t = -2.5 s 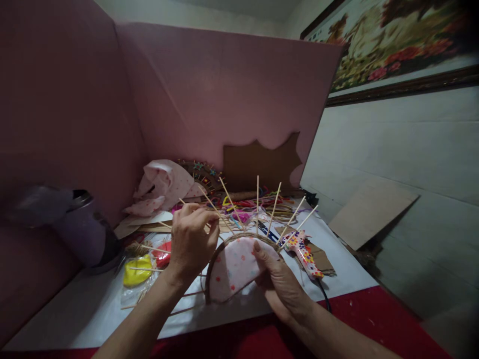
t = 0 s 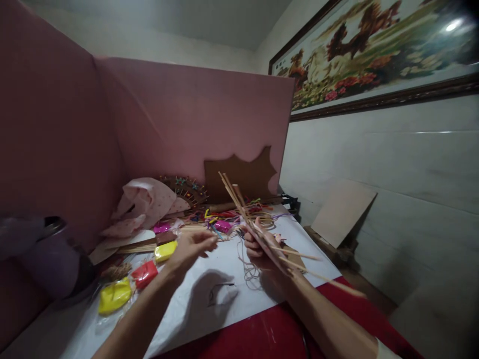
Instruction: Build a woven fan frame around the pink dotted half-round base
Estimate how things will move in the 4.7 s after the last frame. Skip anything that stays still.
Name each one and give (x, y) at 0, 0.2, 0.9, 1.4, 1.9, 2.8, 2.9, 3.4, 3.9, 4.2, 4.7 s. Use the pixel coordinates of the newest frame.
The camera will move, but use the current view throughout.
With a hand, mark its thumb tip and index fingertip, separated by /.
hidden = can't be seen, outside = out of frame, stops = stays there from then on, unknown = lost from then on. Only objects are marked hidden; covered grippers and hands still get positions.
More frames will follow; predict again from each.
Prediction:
pink dotted half-round fan base with sticks: (268, 247) (268, 254) (219, 232) (186, 236) (191, 239) (207, 250) (207, 250) (207, 251) (207, 250) (209, 252) (219, 259)
thin brown twine: (249, 269) (251, 286) (252, 237) (234, 232) (231, 263) (242, 244) (242, 244) (239, 246) (239, 246) (238, 240) (238, 230)
left hand: (219, 236)/(216, 238) (248, 245)/(249, 237) (202, 230)/(200, 220) (168, 239)/(167, 231) (172, 240)/(171, 233) (190, 246)/(188, 240) (190, 246)/(188, 241) (189, 249)/(188, 242) (190, 250)/(188, 240) (193, 250)/(191, 243) (204, 254)/(202, 246)
right hand: (252, 221)/(246, 230) (244, 240)/(243, 248) (237, 248)/(230, 259) (240, 238)/(242, 250) (248, 233)/(247, 234) (251, 230)/(252, 232) (252, 231)/(251, 233) (252, 233)/(249, 234) (249, 232)/(248, 229) (247, 233)/(244, 231) (243, 234)/(242, 230)

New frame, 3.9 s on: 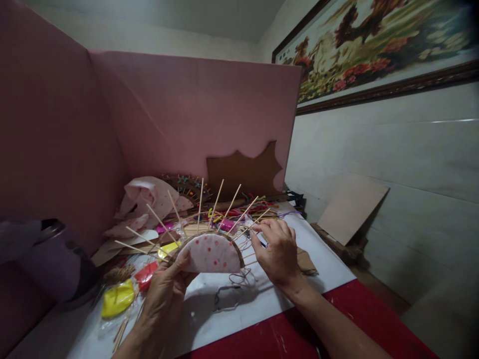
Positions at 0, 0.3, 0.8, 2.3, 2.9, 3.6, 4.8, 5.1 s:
pink dotted half-round fan base with sticks: (210, 252) (212, 255) (223, 263) (226, 310) (228, 312) (228, 312) (225, 297) (223, 295)
thin brown twine: (244, 247) (244, 241) (243, 231) (223, 264) (228, 258) (230, 256) (241, 258) (238, 255)
left hand: (192, 252)/(190, 241) (195, 252)/(194, 244) (208, 257)/(205, 248) (201, 343)/(200, 354) (219, 257)/(227, 246) (229, 253)/(232, 250) (223, 246)/(225, 241) (220, 243)/(222, 240)
right hand: (255, 232)/(254, 230) (253, 234)/(250, 232) (248, 235)/(247, 231) (233, 264)/(232, 272) (235, 263)/(232, 269) (234, 261)/(234, 266) (302, 248)/(307, 250) (287, 270)/(289, 248)

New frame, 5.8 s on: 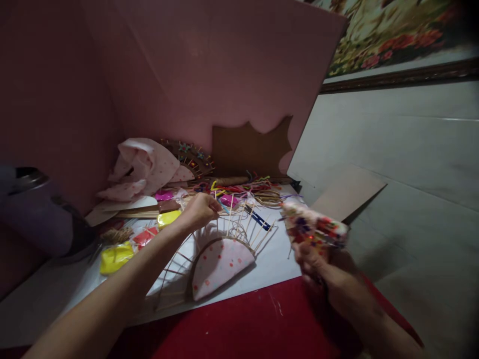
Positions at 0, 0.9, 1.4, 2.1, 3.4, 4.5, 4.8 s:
flower-patterned glue gun: (316, 227) (244, 224) (243, 225) (243, 225) (243, 224) (248, 222) (283, 203)
thin brown twine: (234, 227) (223, 219) (222, 220) (223, 221) (223, 221) (230, 230) (234, 231)
right hand: (296, 243)/(295, 245) (238, 233)/(239, 251) (237, 232)/(237, 247) (237, 233)/(238, 247) (236, 233)/(241, 248) (242, 231)/(242, 247) (276, 214)/(269, 216)

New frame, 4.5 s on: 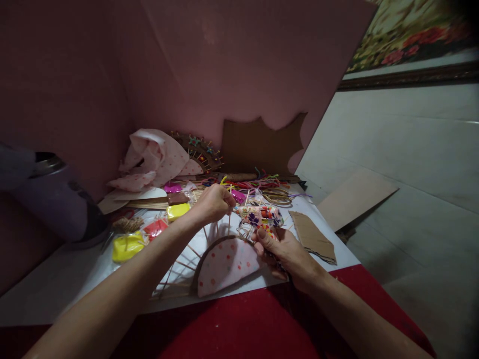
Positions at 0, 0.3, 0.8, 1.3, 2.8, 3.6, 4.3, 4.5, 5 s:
flower-patterned glue gun: (264, 218) (305, 200) (317, 231) (320, 240) stops
thin brown twine: (239, 225) (244, 227) (244, 223) (241, 215) (232, 212) stops
right hand: (257, 227)/(253, 243) (295, 211)/(284, 214) (317, 236)/(318, 234) (249, 214)/(245, 209) (237, 215)/(235, 217) stops

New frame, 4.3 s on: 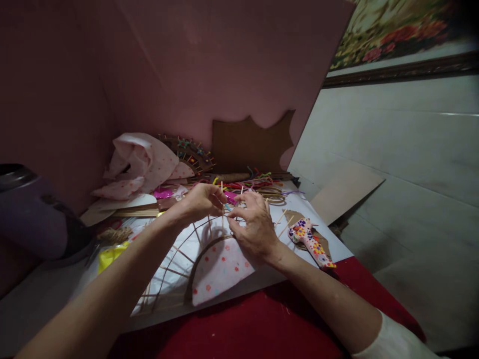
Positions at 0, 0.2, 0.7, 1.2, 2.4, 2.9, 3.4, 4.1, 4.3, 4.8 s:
pink dotted half-round fan base with sticks: (220, 267) (220, 267) (219, 267) (218, 265) (216, 264) (219, 256) (217, 249) (297, 218) (326, 213) (286, 195)
thin brown twine: (225, 214) (225, 215) (224, 215) (225, 213) (225, 212) (234, 213) (227, 203) (248, 208) (257, 208) (214, 200)
left hand: (224, 213)/(225, 204) (224, 214)/(225, 205) (224, 213)/(226, 205) (223, 213)/(225, 204) (223, 212)/(224, 203) (217, 202)/(219, 198) (217, 194)/(216, 191) (221, 175)/(219, 178) (209, 164)/(207, 167) (188, 146)/(185, 150)
right hand: (230, 217)/(228, 219) (230, 218)/(228, 220) (231, 217)/(228, 219) (233, 210)/(230, 208) (231, 215)/(228, 209) (262, 222)/(261, 244) (237, 252)/(241, 249) (309, 194)/(303, 190) (321, 182)/(310, 188) (303, 211)/(300, 206)

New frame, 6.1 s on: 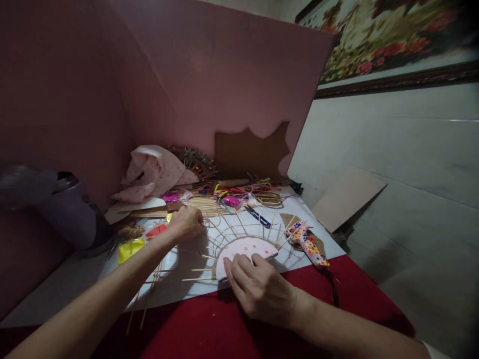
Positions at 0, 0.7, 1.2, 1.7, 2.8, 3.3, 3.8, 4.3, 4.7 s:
pink dotted half-round fan base with sticks: (245, 252) (330, 238) (375, 206) (433, 198) (391, 194) (314, 218) (253, 228) (234, 217) (249, 219)
thin brown twine: (210, 235) (220, 228) (229, 227) (253, 206) (266, 222) (244, 266) (231, 294) (223, 279) (212, 272)
left hand: (202, 225)/(203, 224) (204, 222)/(203, 214) (186, 208)/(192, 197) (211, 206)/(212, 216) (154, 226)/(164, 223) (230, 241)/(239, 225) (218, 253)/(224, 247) (204, 234)/(209, 228) (197, 235)/(189, 246)
right hand: (235, 279)/(223, 263) (331, 271)/(304, 252) (366, 237)/(345, 224) (409, 222)/(395, 208) (374, 211)/(370, 198) (312, 251)/(297, 239) (243, 257)/(228, 239) (274, 255)/(260, 241) (260, 219)/(257, 221)

